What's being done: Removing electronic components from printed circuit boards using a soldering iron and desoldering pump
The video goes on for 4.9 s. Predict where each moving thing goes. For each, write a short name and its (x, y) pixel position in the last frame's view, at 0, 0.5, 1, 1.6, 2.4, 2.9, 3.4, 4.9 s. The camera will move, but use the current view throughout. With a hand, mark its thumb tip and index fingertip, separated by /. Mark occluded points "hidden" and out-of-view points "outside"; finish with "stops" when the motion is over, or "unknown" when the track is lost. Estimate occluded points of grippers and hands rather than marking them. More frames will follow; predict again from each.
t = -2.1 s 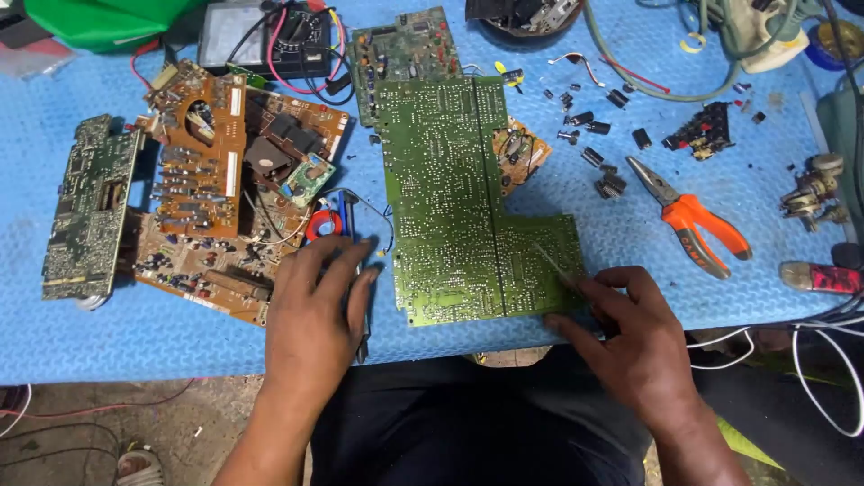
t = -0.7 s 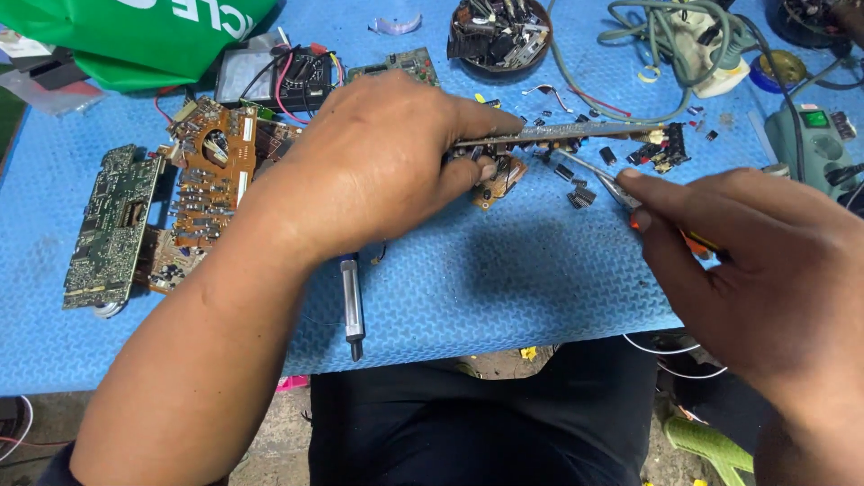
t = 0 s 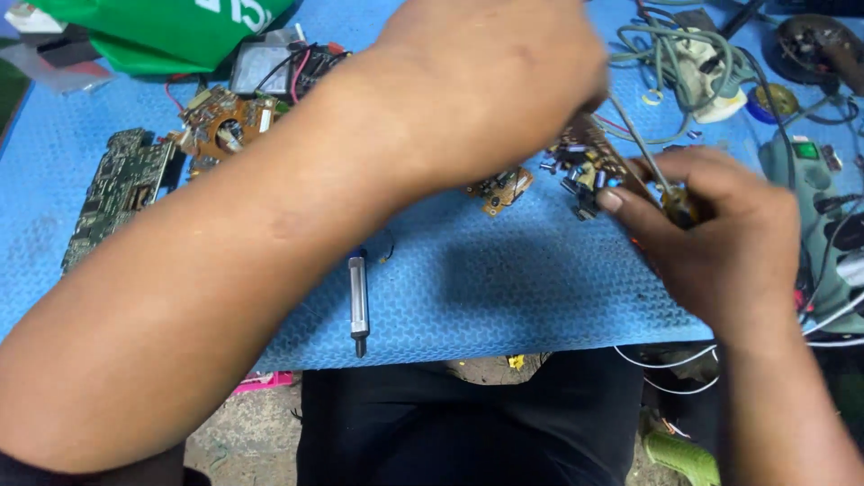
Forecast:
large L-shaped circuit board, orange with green underside: (601, 155) (586, 177) (539, 194) (519, 209) stops
thin screwdriver: (657, 173) (605, 310) (588, 324) (564, 329) (532, 305) (526, 298) (526, 296) (523, 303)
left hand: (554, 100)/(548, 101) (554, 288)/(495, 217) (507, 265)/(513, 206) (465, 283)/(483, 241) (513, 301)/(493, 250) (516, 303)/(492, 258) (518, 306)/(500, 260) (501, 304)/(497, 267)
right hand: (607, 196)/(629, 177) (583, 303)/(585, 299) (584, 330)/(570, 319) (572, 352)/(561, 310) (562, 338)/(537, 296) (561, 340)/(536, 295) (548, 343)/(534, 297) (556, 348)/(534, 306)

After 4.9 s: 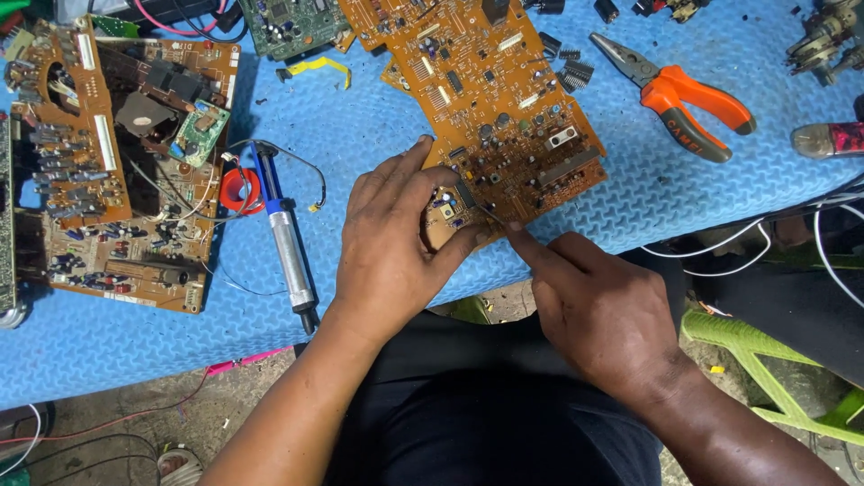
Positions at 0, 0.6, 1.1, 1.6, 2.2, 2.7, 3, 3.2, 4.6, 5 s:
left hand: (469, 232)/(454, 183) (477, 227)/(454, 178) (482, 229)/(454, 180) stops
right hand: (550, 272)/(513, 225) (542, 270)/(505, 215) (540, 256)/(507, 217) (534, 267)/(502, 224) (538, 266)/(506, 225) (540, 270)/(508, 221) (534, 264)/(496, 216) (532, 265)/(497, 217) (529, 275)/(501, 229) (524, 277)/(496, 228)

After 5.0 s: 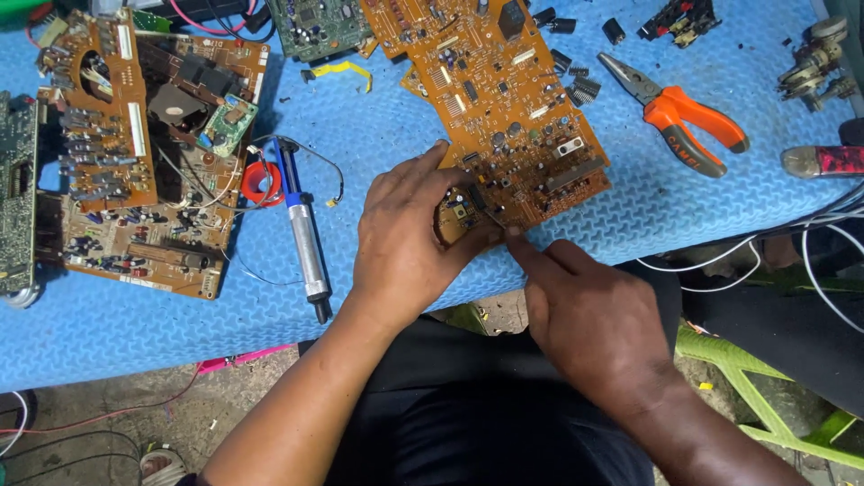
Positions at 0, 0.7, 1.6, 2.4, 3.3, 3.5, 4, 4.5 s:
right hand: (536, 277)/(511, 230) (539, 282)/(516, 234) (538, 286)/(517, 237) (544, 287)/(522, 237) (536, 293)/(516, 240) (535, 291)/(516, 236) (551, 284)/(519, 224) (512, 299)/(511, 241)

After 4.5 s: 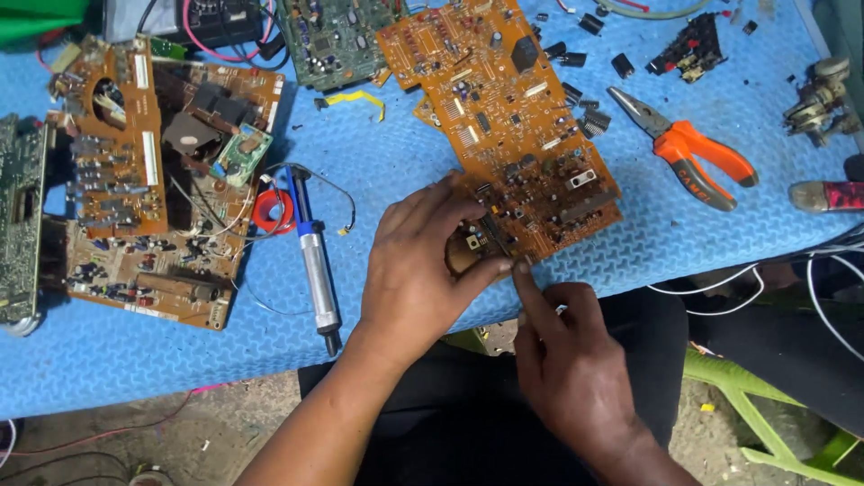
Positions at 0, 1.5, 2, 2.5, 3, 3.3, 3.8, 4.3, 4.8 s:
thin screwdriver: (513, 258) (517, 247) (513, 248) (509, 236) (514, 244) (513, 236) (511, 234) (508, 216) (619, 228)
left hand: (509, 264)/(481, 215) (508, 260)/(498, 226) (511, 261)/(496, 224) (513, 263)/(497, 218) (497, 248)/(494, 208) (497, 250)/(496, 211) (498, 252)/(493, 211) (492, 235)/(492, 199) (493, 228)/(495, 212)
right hand: (521, 328)/(521, 270) (552, 299)/(520, 246) (540, 310)/(519, 251) (543, 291)/(510, 247) (550, 300)/(520, 245) (547, 292)/(518, 237) (540, 293)/(514, 232) (561, 240)/(532, 244) (629, 251)/(615, 218)

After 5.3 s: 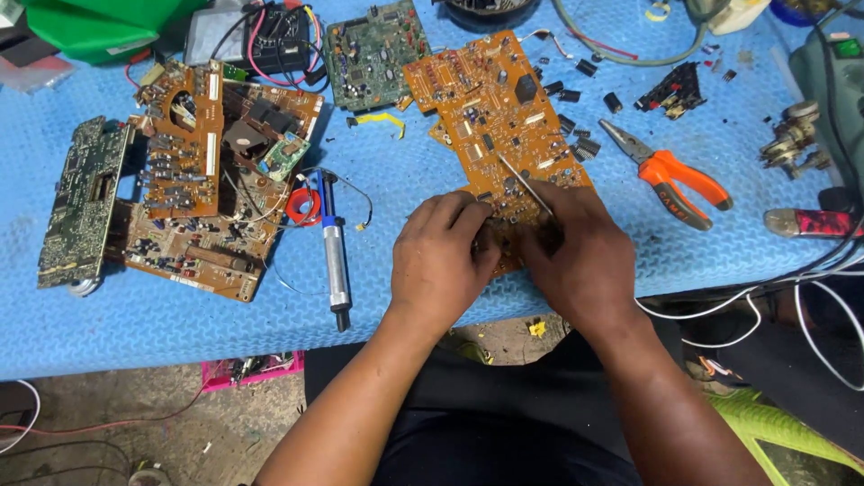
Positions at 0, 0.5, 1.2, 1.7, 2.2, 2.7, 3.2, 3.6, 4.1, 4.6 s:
thin screwdriver: (536, 197) (532, 206) (532, 206) (558, 235) (533, 229) (501, 218) (491, 226) (484, 253) (510, 220) (527, 213)
small black IC chip: hidden hidden (492, 206) (476, 233) (471, 246) (445, 239) (441, 249) (436, 261) (448, 252) (438, 250)
left hand: (486, 240)/(487, 210) (495, 237)/(496, 211) (493, 214)/(494, 199) (467, 247)/(483, 220) (447, 264)/(484, 232) (417, 261)/(443, 230) (423, 258)/(440, 249) (414, 256)/(429, 266) (421, 260)/(436, 252) (419, 269)/(433, 235)
right hand: (521, 231)/(534, 184) (526, 230)/(530, 194) (526, 229)/(532, 196) (527, 254)/(537, 205) (494, 261)/(497, 227) (462, 264)/(465, 220) (458, 267)/(462, 240) (450, 279)/(454, 259) (468, 263)/(466, 242) (471, 277)/(476, 219)

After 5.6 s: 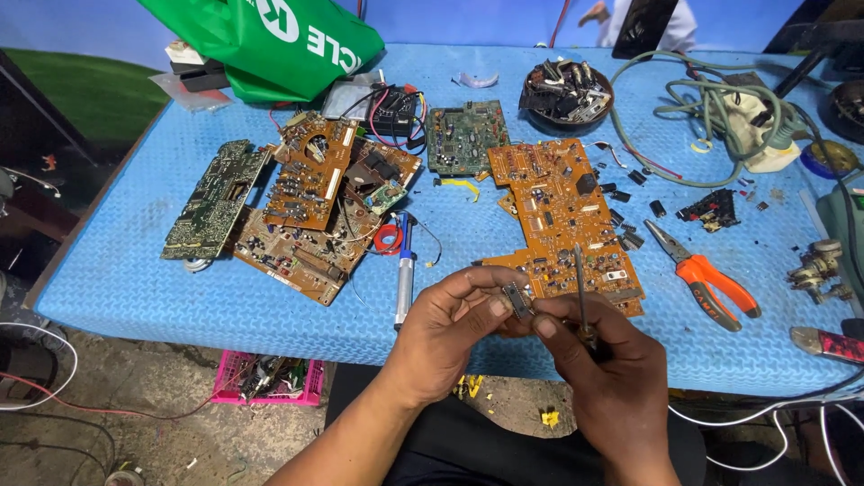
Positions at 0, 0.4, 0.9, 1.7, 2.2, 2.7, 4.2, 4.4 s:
thin screwdriver: (582, 300) (575, 297) (541, 329) (532, 318) (533, 328) (535, 331) (564, 343) (562, 344)
small black IC chip: (517, 301) (498, 272) (503, 299) (514, 303) (521, 317) (522, 320) (519, 320) (522, 327)
left hand: (505, 305)/(524, 281) (482, 272)/(499, 250) (488, 299)/(508, 279) (496, 301)/(515, 284) (507, 314)/(520, 299) (506, 318)/(522, 301) (503, 324)/(520, 298) (510, 328)/(526, 305)
right hand: (547, 326)/(543, 306) (591, 324)/(580, 284) (554, 348)/(536, 313) (560, 337)/(537, 313) (569, 341)/(539, 327) (564, 350)/(541, 331) (566, 364)/(547, 325) (542, 358)/(548, 323)

